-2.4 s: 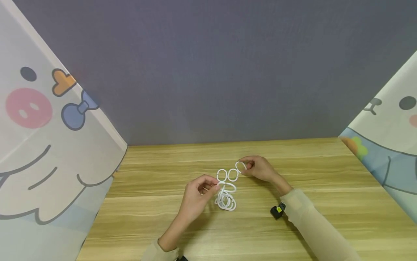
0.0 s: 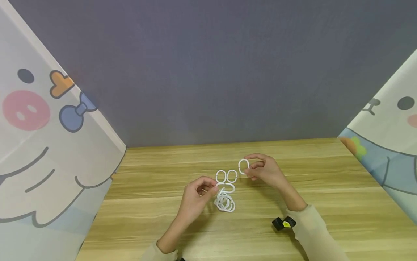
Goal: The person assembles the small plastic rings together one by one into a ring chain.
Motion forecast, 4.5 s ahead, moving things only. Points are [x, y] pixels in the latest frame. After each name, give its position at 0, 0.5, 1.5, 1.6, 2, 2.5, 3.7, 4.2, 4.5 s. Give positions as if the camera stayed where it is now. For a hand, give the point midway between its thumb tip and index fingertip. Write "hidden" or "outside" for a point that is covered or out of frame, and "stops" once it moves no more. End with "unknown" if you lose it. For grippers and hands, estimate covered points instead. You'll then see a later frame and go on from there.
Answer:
white plastic C-shaped ring: [244, 167] [239, 169] [231, 178] [231, 178] [230, 182] [234, 180] [236, 189] [233, 192] [231, 193]
right hand: [246, 167] [241, 169] [233, 181] [233, 181] [232, 183] [235, 178] [235, 191] [232, 193] [230, 195]

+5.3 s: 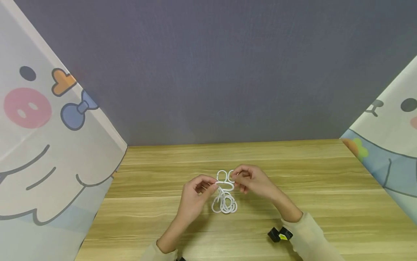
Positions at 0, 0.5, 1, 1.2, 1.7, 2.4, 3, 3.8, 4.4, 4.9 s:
white plastic C-shaped ring: [233, 175] [233, 175] [233, 175] [233, 175] [233, 176] [236, 178] [237, 180] stops
right hand: [233, 181] [237, 173] [236, 176] [235, 178] [233, 179] [236, 182] [237, 182] [240, 187] [238, 184] [240, 182]

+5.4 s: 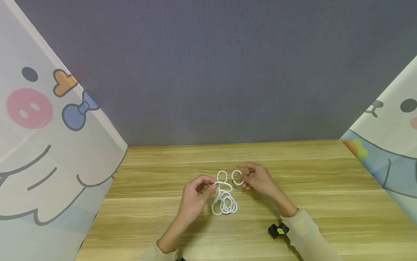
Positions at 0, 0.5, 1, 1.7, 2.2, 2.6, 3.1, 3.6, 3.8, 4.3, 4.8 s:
white plastic C-shaped ring: [238, 178] [236, 173] [235, 171] [232, 176] [230, 180] [232, 179] [232, 182] [231, 186] [230, 188] [230, 191] [229, 193]
right hand: [240, 175] [239, 172] [238, 170] [233, 173] [231, 178] [232, 175] [232, 180] [230, 181] [229, 183] [229, 186] [226, 187]

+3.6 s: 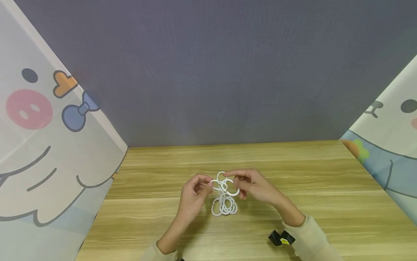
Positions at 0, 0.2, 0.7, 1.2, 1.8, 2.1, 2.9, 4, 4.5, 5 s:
left hand: [212, 187] [213, 187] [215, 191] [222, 195] [217, 190] stops
right hand: [230, 182] [229, 184] [229, 187] [226, 188] [227, 183] [228, 179] [225, 175] [219, 179] stops

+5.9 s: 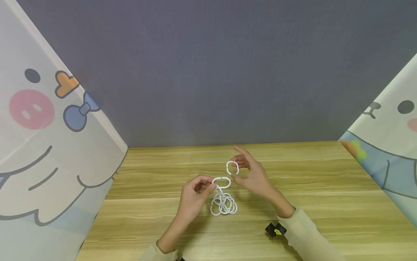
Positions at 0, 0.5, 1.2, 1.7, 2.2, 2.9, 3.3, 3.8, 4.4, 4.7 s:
white plastic C-shaped ring: [233, 167] [231, 171] [227, 176] [228, 174] [227, 177] [225, 179] [223, 178] [220, 177] [212, 172] [206, 169]
left hand: [215, 188] [214, 187] [214, 188] [213, 187] [212, 186] [213, 188] [213, 185] [214, 186] [205, 180] [199, 178]
right hand: [233, 163] [233, 166] [229, 172] [228, 177] [230, 180] [231, 176] [229, 178] [228, 178] [228, 179] [230, 189]

